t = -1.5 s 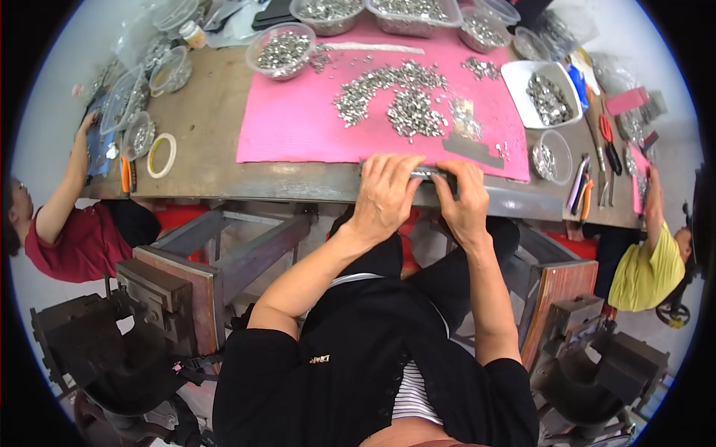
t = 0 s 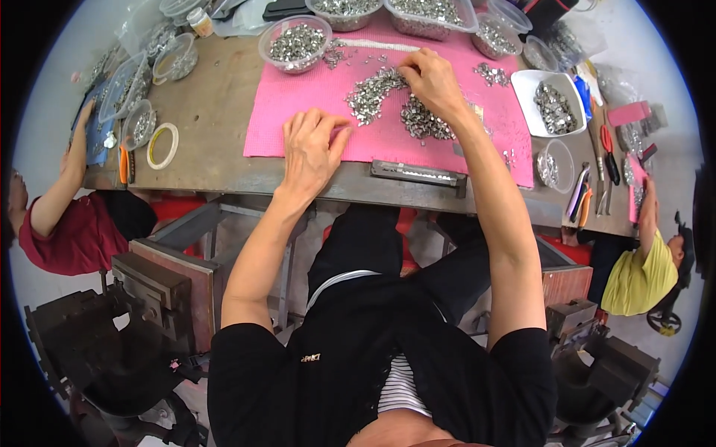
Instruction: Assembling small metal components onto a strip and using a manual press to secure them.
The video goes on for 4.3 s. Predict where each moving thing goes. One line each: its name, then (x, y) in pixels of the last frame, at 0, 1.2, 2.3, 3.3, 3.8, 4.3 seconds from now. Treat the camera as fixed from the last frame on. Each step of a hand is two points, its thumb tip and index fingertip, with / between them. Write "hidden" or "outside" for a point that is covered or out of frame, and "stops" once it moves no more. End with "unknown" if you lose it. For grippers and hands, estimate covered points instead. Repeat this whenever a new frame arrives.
dark metal jig base: (418, 175) (418, 175) (398, 176) (426, 180) stops
dark metal jig slide bar: (414, 171) (414, 171) (397, 171) (424, 176) stops
left hand: (348, 132)/(345, 125) (398, 170)/(396, 163) (381, 162)/(381, 149) (389, 148)/(389, 141) (395, 149)/(393, 145) (410, 172)/(410, 167)
right hand: (402, 71)/(402, 68) (414, 143)/(417, 141) (414, 172)/(419, 167) (399, 73)/(398, 65) (408, 91)/(411, 89) (429, 141)/(435, 137)

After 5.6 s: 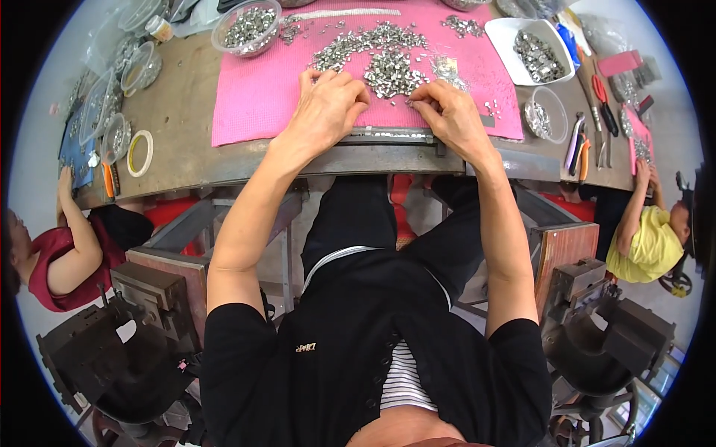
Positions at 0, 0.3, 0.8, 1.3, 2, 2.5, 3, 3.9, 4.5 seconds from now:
dark metal jig base: (387, 137) (387, 137) (387, 137) (387, 137) (387, 137) (387, 137) (387, 137) (423, 140) (418, 140)
dark metal jig slide bar: (386, 133) (386, 133) (386, 133) (386, 133) (386, 133) (386, 133) (386, 133) (424, 137) (419, 135)
left hand: (361, 104)/(362, 99) (365, 105)/(363, 98) (385, 131)/(386, 124) (384, 136)/(385, 127) (385, 140)/(386, 118) (315, 55)/(315, 49) (329, 66)/(327, 63) (399, 136)/(403, 127) (354, 143)/(346, 113)
right hand: (417, 102)/(418, 98) (412, 102)/(418, 98) (403, 132)/(407, 127) (401, 134)/(405, 128) (407, 98)/(409, 93) (416, 102)/(419, 98) (410, 135)/(414, 130) (444, 120)/(440, 112) (437, 160)/(441, 123)

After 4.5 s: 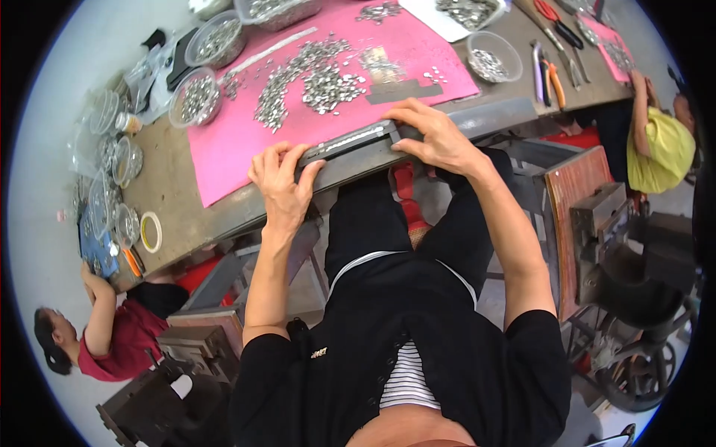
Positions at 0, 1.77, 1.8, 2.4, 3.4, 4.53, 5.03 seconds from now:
dark metal jig base: (351, 144) (613, 225) (613, 224) hidden (606, 210) (580, 206) (410, 154)
dark metal jig slide bar: (347, 140) (621, 227) (620, 225) hidden (613, 210) (592, 205) (413, 153)
dark iron press handwheel: (635, 363) (661, 345) (661, 344) (659, 344) (649, 343) (664, 349) (664, 349)
left hand: (320, 164)/(301, 142) (583, 250)/(607, 207) (583, 250)/(607, 207) unknown
right hand: (400, 149)/(387, 114) (627, 390)/(622, 396) (632, 392)/(628, 396) (643, 396)/(640, 397) unknown

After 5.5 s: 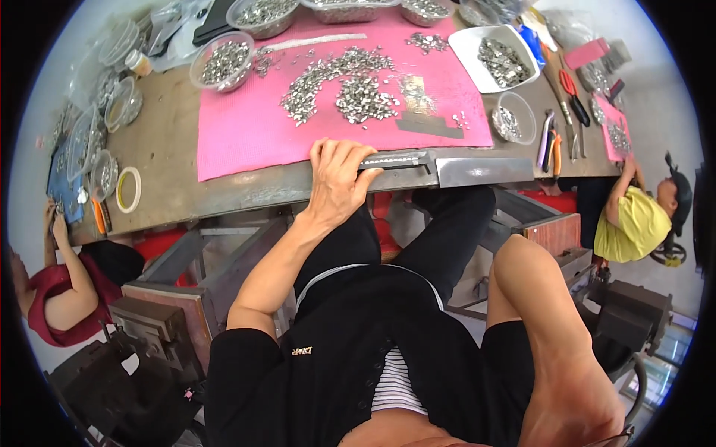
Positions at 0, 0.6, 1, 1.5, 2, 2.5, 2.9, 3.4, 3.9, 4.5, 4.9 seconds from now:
dark metal jig base: (387, 162) (392, 150) (403, 152) (377, 154) (384, 153) (401, 153) stops
dark metal jig slide bar: (384, 160) (387, 145) (383, 150) (291, 166) stops
left hand: (376, 170)/(371, 152) (368, 151)/(369, 135) (378, 159)/(381, 143) (270, 174)/(283, 174) (346, 170)/(336, 143) (384, 145)/(382, 129) (443, 111)/(446, 106) (432, 110)/(432, 106) (385, 146)/(382, 142) stops

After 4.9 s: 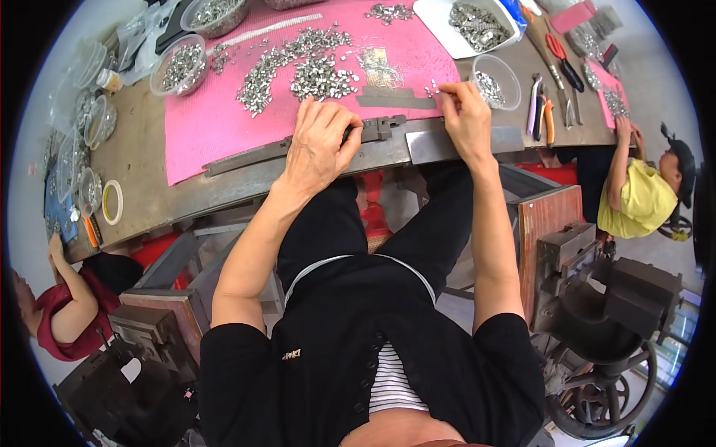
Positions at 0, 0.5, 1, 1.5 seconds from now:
dark metal jig base: (362, 131) (361, 131) (339, 137) (331, 136)
left hand: (354, 131)/(353, 125) (360, 130)/(355, 120) (318, 135)/(313, 129) (314, 154)/(299, 129)
right hand: (444, 92)/(443, 86) (437, 93)/(438, 88) (372, 125)/(375, 119) (368, 126)/(367, 118)

